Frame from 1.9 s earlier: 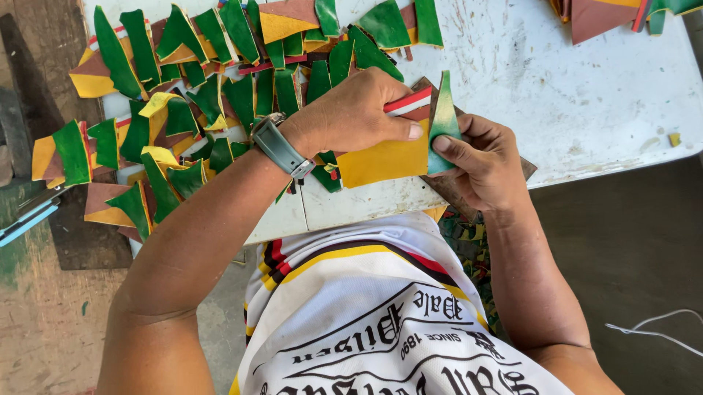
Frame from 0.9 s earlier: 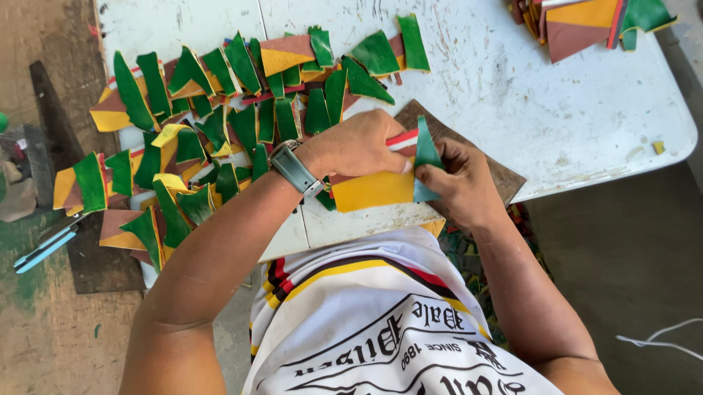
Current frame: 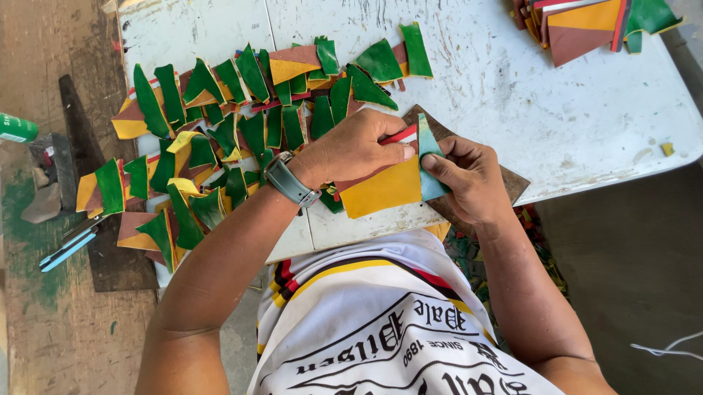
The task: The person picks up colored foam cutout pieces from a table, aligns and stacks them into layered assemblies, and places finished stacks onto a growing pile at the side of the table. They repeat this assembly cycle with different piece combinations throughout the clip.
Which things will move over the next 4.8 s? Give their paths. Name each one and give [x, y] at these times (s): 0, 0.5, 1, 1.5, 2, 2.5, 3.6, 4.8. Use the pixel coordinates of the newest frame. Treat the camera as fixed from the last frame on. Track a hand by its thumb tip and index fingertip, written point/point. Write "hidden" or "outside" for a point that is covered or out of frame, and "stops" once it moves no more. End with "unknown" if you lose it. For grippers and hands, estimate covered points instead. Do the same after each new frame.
yellow and brown foam panel with red and white stripes: [381, 181] [376, 194] [383, 190] [383, 189] [384, 192] [383, 195] [376, 104] [367, 107]
pointed green foam piece: [431, 160] [427, 184] [432, 181] [431, 184] [426, 185] [431, 181] [424, 135] [423, 146]
left hand: [413, 151]/[394, 153] [409, 166]/[400, 160] [411, 149]/[411, 148] [414, 148]/[413, 147] [414, 151]/[408, 155] [404, 159]/[399, 166] [364, 151]/[380, 96] [407, 124]/[396, 107]
right hand: [430, 161]/[428, 158] [429, 163]/[425, 158] [432, 152]/[429, 151] [436, 148]/[431, 147] [425, 150]/[429, 153] [427, 162]/[425, 156] [434, 123]/[439, 121] [429, 134]/[415, 126]

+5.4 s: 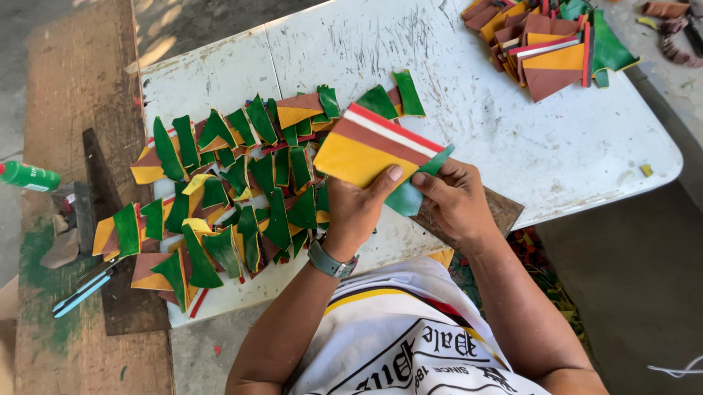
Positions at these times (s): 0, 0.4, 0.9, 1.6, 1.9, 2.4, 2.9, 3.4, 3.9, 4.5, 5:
yellow and brown foam panel with red and white stripes: [371, 147] [378, 198] [384, 211] [420, 198] [420, 187] [418, 178] [408, 168] [561, 80] [543, 58] [544, 61] [545, 64]
pointed green foam piece: [415, 187] [430, 197] [432, 202] [454, 175] [455, 183] [460, 177] [453, 157] [609, 52] [589, 35] [588, 48] [586, 59]
dark brown rectangular mat: [456, 211] [456, 211] [456, 211] [464, 218] [434, 212] [428, 190] stops
left hand: [395, 172]/[390, 154] [344, 189]/[316, 121] [409, 180]/[397, 177] [427, 161]/[427, 154] [440, 153]/[442, 150] [397, 183]/[389, 137] [414, 277]/[419, 243] [418, 267]/[423, 230] [418, 251]/[417, 214] [100, 249]/[87, 242] [179, 225]/[167, 212]
right hand: [418, 179]/[409, 164] [426, 190]/[413, 178] [429, 194]/[417, 185] [481, 212]/[495, 171] [454, 234]/[470, 199] [483, 210]/[506, 174] [464, 165]/[474, 160] [537, 120]/[594, 58] [519, 87]/[582, 29] [354, 158]/[349, 111] [446, 81]/[455, 51]

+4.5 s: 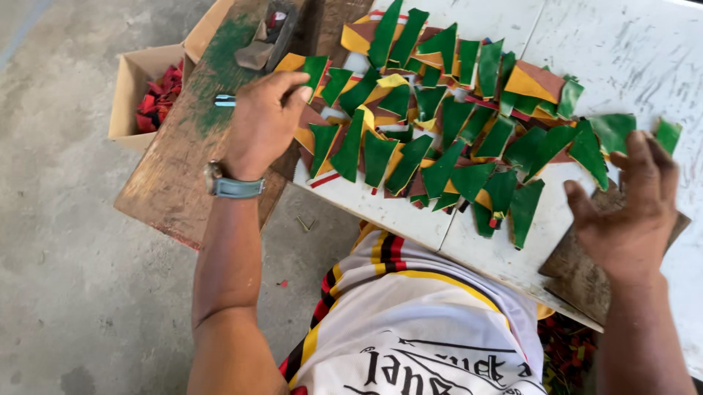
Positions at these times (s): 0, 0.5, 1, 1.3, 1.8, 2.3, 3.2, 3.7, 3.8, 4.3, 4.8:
yellow and brown foam panel with red end strip: [637, 151] [637, 151] [637, 151] [656, 143] outside [630, 232] [596, 243] [596, 242] [594, 243] [595, 242] [619, 276]
four-sided green foam piece: [667, 136] [667, 136] [669, 144] [685, 132] outside outside [643, 278] [641, 278] [639, 279] [640, 279] [675, 298]
left hand: [309, 92]/[302, 77] [378, 120]/[375, 101] [628, 165]/[661, 121] [611, 189]/[671, 140] [675, 161]/[675, 132] [634, 248]/[639, 234] [592, 221]/[592, 211] [581, 223]/[581, 205] [579, 224]/[580, 203] [597, 222]/[599, 194] [659, 271]/[646, 267]
right hand: [571, 182]/[636, 140] outside [639, 154]/[685, 145] [665, 136]/outside outside outside/[653, 241] [650, 290]/[668, 284] [643, 287]/[668, 280] [638, 288]/[678, 282] [676, 277]/[688, 260] [697, 269]/outside

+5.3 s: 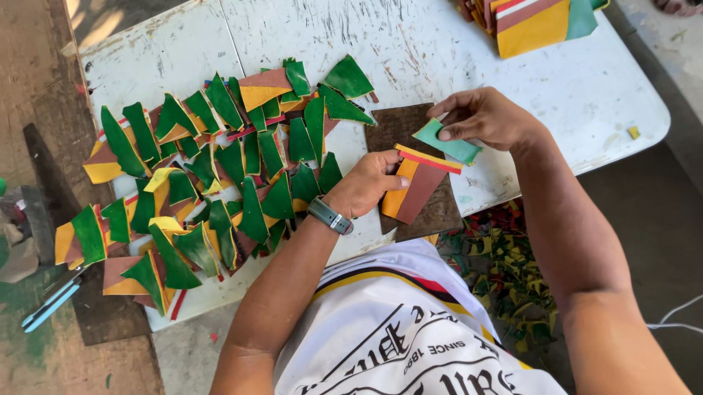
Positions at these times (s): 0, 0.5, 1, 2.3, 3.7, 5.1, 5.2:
yellow and brown foam panel with red end strip: [415, 187] [415, 188] [416, 186] [372, 199] [408, 156] [304, 112] [304, 115]
four-sided green foam piece: [448, 142] [442, 144] [441, 146] [435, 184] [421, 170] [400, 143] [396, 144]
left hand: [411, 183]/[424, 161] [412, 184]/[426, 159] [414, 183]/[426, 156] [404, 166]/[396, 169] [383, 174]/[393, 168] [356, 139]/[355, 122] [357, 141]/[354, 123]
right hand: [440, 134]/[429, 113] [430, 140]/[421, 124] [427, 143]/[418, 125] [433, 163]/[426, 150] [431, 130]/[433, 127] [412, 130]/[408, 133] [408, 134]/[402, 132]

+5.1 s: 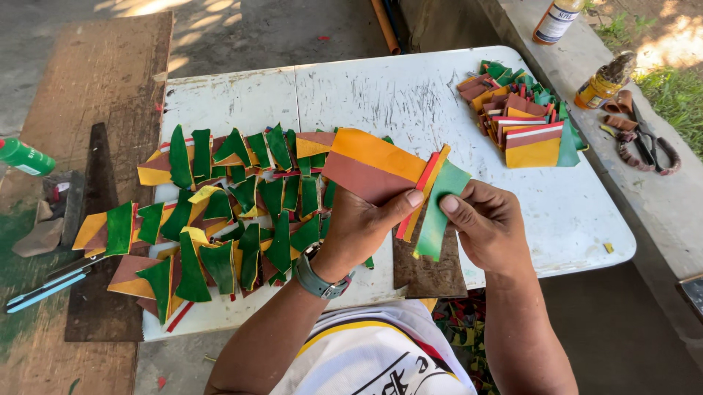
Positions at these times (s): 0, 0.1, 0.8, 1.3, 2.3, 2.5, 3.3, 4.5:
yellow and brown foam panel with red end strip: [376, 169] [375, 171] [368, 183] [376, 184] [375, 179] [366, 178] [371, 183] [363, 185]
four-sided green foam piece: [442, 208] [438, 209] [428, 206] [440, 215] [438, 200] [428, 191] [431, 201] [407, 223]
left hand: [418, 196]/[416, 185] [418, 198]/[415, 185] [410, 197]/[406, 190] [409, 222]/[406, 196] [407, 220]/[406, 195] [405, 221]/[400, 191] [406, 218]/[403, 200] [403, 195]/[399, 190]
right hand: [450, 202]/[445, 204] [447, 204]/[441, 202] [426, 210]/[426, 208] [439, 226]/[437, 215] [434, 239]/[424, 229] [425, 235]/[419, 224] [426, 223]/[422, 218] [424, 192]/[418, 193]

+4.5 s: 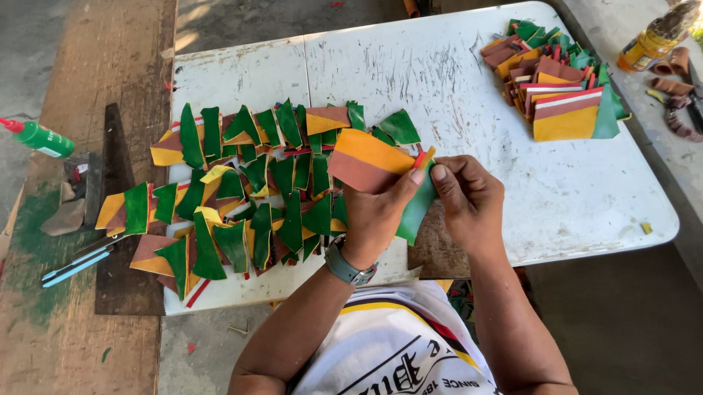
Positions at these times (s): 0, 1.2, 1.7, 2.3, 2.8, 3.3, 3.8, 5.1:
yellow and brown foam panel with red end strip: [371, 162] [360, 167] [372, 175] [556, 130] [553, 125] stops
four-sided green foam piece: [418, 204] [417, 178] [434, 179] [605, 115] stops
green, yellow and brown foam stack: [399, 127] [399, 127] [399, 127] [399, 127] [399, 127] [399, 126] [454, 96] [435, 213]
left hand: [416, 173]/[411, 168] [398, 181]/[398, 173] [419, 206]/[417, 189] [439, 271]/[444, 241] [431, 270]/[439, 239] [411, 173]/[415, 144] [409, 171]/[407, 140] [423, 213]/[413, 198]
right hand: [439, 169]/[433, 170] [410, 193]/[414, 188] [424, 202]/[427, 203] [546, 164]/[604, 123] [535, 133]/[575, 104] [390, 119]/[408, 106] [458, 95]/[468, 81] [459, 215]/[439, 183]

